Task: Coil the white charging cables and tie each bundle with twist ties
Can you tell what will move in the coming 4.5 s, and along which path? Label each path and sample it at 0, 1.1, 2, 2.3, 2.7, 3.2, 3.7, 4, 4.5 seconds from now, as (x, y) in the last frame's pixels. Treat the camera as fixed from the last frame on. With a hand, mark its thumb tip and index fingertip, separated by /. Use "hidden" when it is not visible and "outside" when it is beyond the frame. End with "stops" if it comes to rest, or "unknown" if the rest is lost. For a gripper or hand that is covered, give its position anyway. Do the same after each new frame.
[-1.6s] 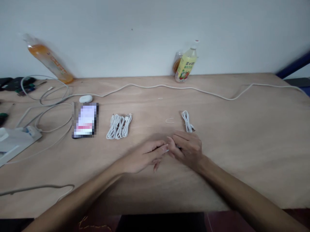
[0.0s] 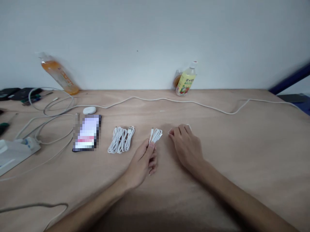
coiled white charging cable: (153, 141) (156, 143) (158, 145) (158, 145) (161, 150) (160, 150) (159, 145) stops
white twist tie: (170, 133) (161, 145) (154, 144) (154, 142) hidden hidden hidden hidden hidden
left hand: (160, 140)/(153, 152) (161, 143)/(157, 153) (158, 145)/(158, 160) (160, 144)/(157, 162) (162, 146)/(155, 166) (163, 144)/(159, 165) (162, 140)/(156, 157) stops
right hand: (171, 133)/(170, 137) (167, 148)/(162, 150) (165, 147)/(161, 150) (162, 147)/(164, 142) (159, 151)/(161, 156) (157, 147)/(163, 153) (157, 145)/(159, 151) (158, 142)/(161, 152) (159, 140)/(161, 151)

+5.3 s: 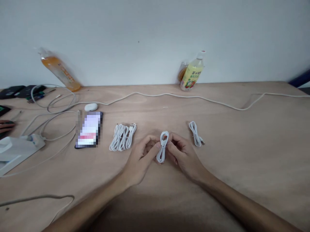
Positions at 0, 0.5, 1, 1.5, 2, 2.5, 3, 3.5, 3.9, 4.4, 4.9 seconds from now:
coiled white charging cable: (163, 147) (159, 153) (156, 156) (164, 146) (159, 143) (157, 154) (161, 143) (159, 151) (159, 150) (158, 148) (156, 149)
left hand: (166, 142)/(163, 147) (167, 142)/(161, 148) (161, 140)/(163, 135) (161, 149)/(169, 139) (162, 141)/(156, 132) (164, 142)/(163, 143) (166, 147)/(166, 145) (164, 139)/(164, 137) (166, 139)/(166, 142) (163, 137)/(160, 135) (163, 139)/(157, 127)
right hand: (161, 139)/(168, 151) (158, 145)/(164, 156) (160, 149)/(158, 156) (164, 139)/(166, 149) (162, 142)/(165, 152) (161, 147)/(161, 156) (163, 138)/(166, 150) (162, 144)/(163, 154) (168, 140)/(167, 154) (164, 142)/(165, 149) (164, 144)/(161, 149)

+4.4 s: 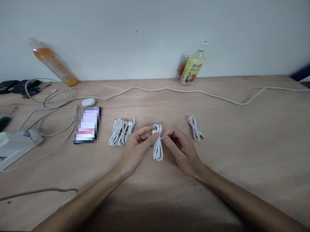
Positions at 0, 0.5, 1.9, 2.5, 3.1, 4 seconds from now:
coiled white charging cable: (157, 142) (156, 143) (160, 135) (162, 141) (168, 138) (165, 143)
left hand: (162, 132)/(160, 129) (163, 133)/(157, 122) (167, 138)/(162, 140) (165, 137)/(163, 143) (164, 140)/(167, 135) (168, 138)/(168, 138)
right hand: (163, 136)/(165, 143) (164, 138)/(160, 144) (164, 134)/(168, 142) (167, 139)/(163, 144) (168, 135)/(174, 141) (167, 137)/(172, 144)

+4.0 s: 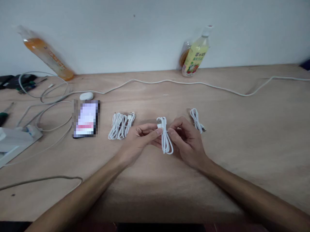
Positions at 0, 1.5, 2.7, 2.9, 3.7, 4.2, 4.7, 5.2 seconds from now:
coiled white charging cable: (165, 135) (164, 139) (159, 131) (160, 132) (185, 117) (187, 116) (190, 116) (190, 121)
left hand: (168, 130)/(168, 130) (167, 132)/(166, 123) (159, 122)/(159, 119) (158, 123)/(160, 117) (161, 130)/(157, 116) (159, 132)/(158, 119) (160, 134)/(164, 128) (170, 155)/(162, 170)
right hand: (167, 130)/(172, 136) (167, 124)/(171, 137) (158, 134)/(158, 129) (157, 134)/(158, 130) (181, 116)/(186, 121) (184, 118)/(187, 119) (187, 115)/(189, 114) (160, 127)/(154, 124)

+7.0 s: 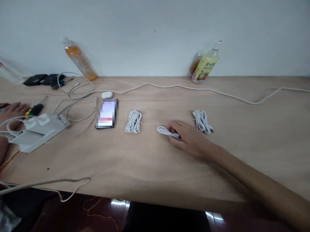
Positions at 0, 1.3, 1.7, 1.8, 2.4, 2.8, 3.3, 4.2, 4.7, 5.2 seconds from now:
coiled white charging cable: (169, 133) (173, 136) (173, 136) (173, 136) (173, 125) (170, 121) stops
right hand: (171, 136)/(170, 136) (173, 138)/(171, 138) (174, 138)/(171, 137) (174, 138)/(170, 138) (171, 126)/(171, 129) (168, 121)/(166, 124) (169, 121)/(165, 120) (170, 122)/(168, 119) (171, 121)/(169, 119) (174, 119)/(176, 117)

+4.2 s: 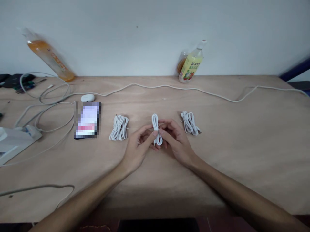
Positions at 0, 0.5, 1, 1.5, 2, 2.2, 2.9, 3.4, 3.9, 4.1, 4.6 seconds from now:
right hand: (157, 129)/(155, 124) (158, 128)/(157, 124) (161, 126)/(164, 122) (159, 129)/(160, 130) (153, 136)/(156, 133) (152, 138)/(154, 133) (152, 139)/(155, 129) (153, 141)/(153, 122) (155, 139)/(154, 119) (155, 139)/(154, 119) (152, 139)/(160, 120)

